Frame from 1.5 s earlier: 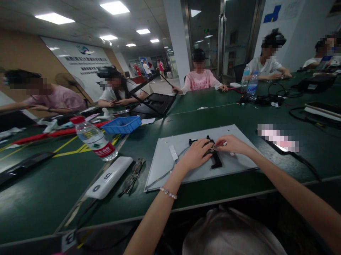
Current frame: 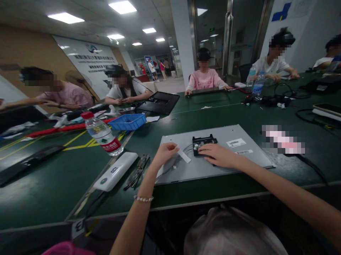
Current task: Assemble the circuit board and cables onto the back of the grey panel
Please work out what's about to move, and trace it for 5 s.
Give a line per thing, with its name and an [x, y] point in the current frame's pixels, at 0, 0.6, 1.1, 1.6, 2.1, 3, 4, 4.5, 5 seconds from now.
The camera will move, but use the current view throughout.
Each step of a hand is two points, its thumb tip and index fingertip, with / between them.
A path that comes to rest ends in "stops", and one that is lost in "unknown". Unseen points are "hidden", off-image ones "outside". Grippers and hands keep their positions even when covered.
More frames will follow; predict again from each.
short white ribbon cable: [223, 147] [223, 147] [223, 147] [223, 147] [221, 145] [229, 145] stops
left hand: [181, 149]/[180, 150] [180, 147]/[181, 144] [185, 156]/[183, 151] [187, 161]/[183, 151] [183, 148]/[183, 143] [183, 150]/[185, 146] [183, 149]/[184, 146] [180, 147]/[179, 141] [177, 148]/[180, 145]
right hand: [206, 158]/[197, 155] [193, 168]/[186, 160] [189, 184]/[186, 170] [197, 170]/[191, 159] [222, 145]/[219, 143] [225, 139]/[221, 140] unknown

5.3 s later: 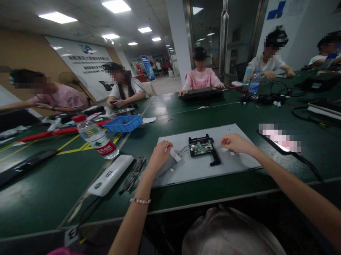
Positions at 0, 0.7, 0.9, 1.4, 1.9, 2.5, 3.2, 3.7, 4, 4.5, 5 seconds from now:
grey cable with white tape strip: [175, 156] [169, 150] stops
left hand: [170, 148]/[174, 148] [195, 137]/[196, 139] [194, 135]/[196, 137] [190, 133]/[193, 133] [188, 137]/[189, 139] [188, 138]/[190, 140] [189, 138]/[191, 139] [188, 138]/[191, 140] [188, 138]/[191, 140] [189, 136]/[189, 138] [190, 135]/[190, 137]
right hand: [225, 145]/[222, 146] [221, 141]/[218, 140] [220, 141]/[218, 140] [220, 141]/[217, 140] [196, 139]/[195, 136] [195, 136]/[194, 135] [195, 136]/[193, 134] [196, 137]/[194, 135] [197, 134]/[195, 133] [222, 142]/[216, 140] [221, 141]/[219, 139]

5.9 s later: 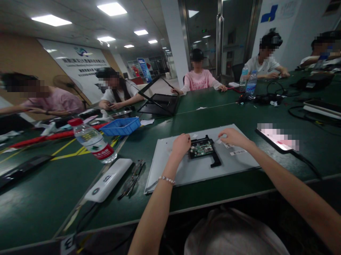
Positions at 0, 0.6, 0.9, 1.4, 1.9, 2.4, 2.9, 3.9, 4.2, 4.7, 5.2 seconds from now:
left hand: [189, 140]/[190, 141] [188, 141]/[190, 141] [188, 141]/[190, 142] [188, 141]/[190, 142] [188, 141]/[190, 141] [191, 139]/[192, 138] [193, 140]/[195, 141] [194, 137]/[196, 139] [203, 139]/[208, 138] [209, 145]/[215, 143] [208, 146]/[214, 143]
right hand: [221, 139]/[219, 138] [195, 137]/[196, 135] [196, 135]/[197, 135] [196, 137]/[196, 138] [196, 141]/[194, 142] [215, 136]/[211, 134] [220, 142]/[217, 140] [220, 141]/[218, 141] [218, 143]/[216, 142] stops

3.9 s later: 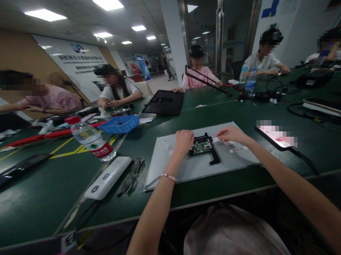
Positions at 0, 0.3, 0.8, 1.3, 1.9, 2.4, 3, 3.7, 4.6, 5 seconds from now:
left hand: [193, 135]/[195, 137] [202, 137]/[207, 135] [208, 143]/[214, 140] [207, 144]/[213, 141] [205, 145]/[212, 140] [205, 145]/[213, 141] [210, 149]/[214, 146] [209, 149]/[214, 145] [209, 149]/[215, 146] [194, 137]/[197, 134]
right hand: [219, 139]/[217, 138] [217, 141]/[215, 140] [216, 142]/[214, 141] [217, 142]/[215, 141] [217, 141]/[215, 141] [217, 145]/[215, 144] [217, 145]/[215, 144] [218, 145]/[215, 144] [219, 144]/[215, 144] [221, 142]/[217, 141]

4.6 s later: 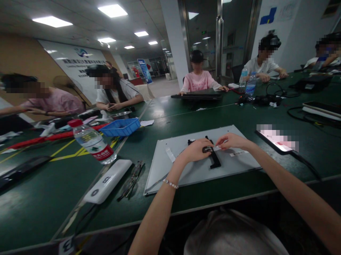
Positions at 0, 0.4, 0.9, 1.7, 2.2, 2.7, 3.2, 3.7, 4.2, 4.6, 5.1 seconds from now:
grey cable with white tape strip: [171, 156] [171, 156] [173, 158] [176, 151] [179, 159] [181, 163] [183, 165] stops
left hand: [211, 153]/[216, 149] [196, 140]/[198, 137] [171, 148]/[172, 142] [169, 144]/[171, 144] [175, 151]/[176, 149] [179, 163]/[180, 160] [180, 163]/[179, 161] [179, 162]/[178, 156] [181, 157]/[182, 150] [194, 142]/[195, 140] [193, 138]/[192, 141]
right hand: [220, 147]/[216, 147] [222, 145]/[218, 144] [221, 146]/[218, 147] [220, 142]/[218, 143] [189, 171]/[182, 161] [183, 192]/[179, 171] [186, 195]/[182, 174] [207, 165]/[201, 158] [222, 149]/[217, 146] [221, 148]/[219, 148] [220, 148]/[219, 147]

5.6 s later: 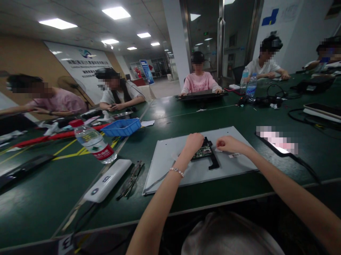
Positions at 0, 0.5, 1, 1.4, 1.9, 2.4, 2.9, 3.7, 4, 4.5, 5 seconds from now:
left hand: [203, 139]/[201, 142] [200, 139]/[200, 142] [202, 139]/[200, 142] [200, 137]/[200, 139] [203, 145]/[207, 144] [207, 150]/[212, 149] [206, 150]/[211, 146] [210, 152]/[215, 149] [210, 154]/[216, 152] [210, 155]/[216, 153] [205, 149]/[209, 144]
right hand: [219, 148]/[218, 149] [219, 148]/[219, 149] [220, 148]/[218, 148] [220, 148]/[219, 148] [217, 146]/[216, 146] [215, 148]/[212, 146] [217, 148]/[214, 146] [215, 150]/[211, 147] [215, 150]/[211, 147] [217, 151]/[214, 152] [217, 148]/[215, 149]

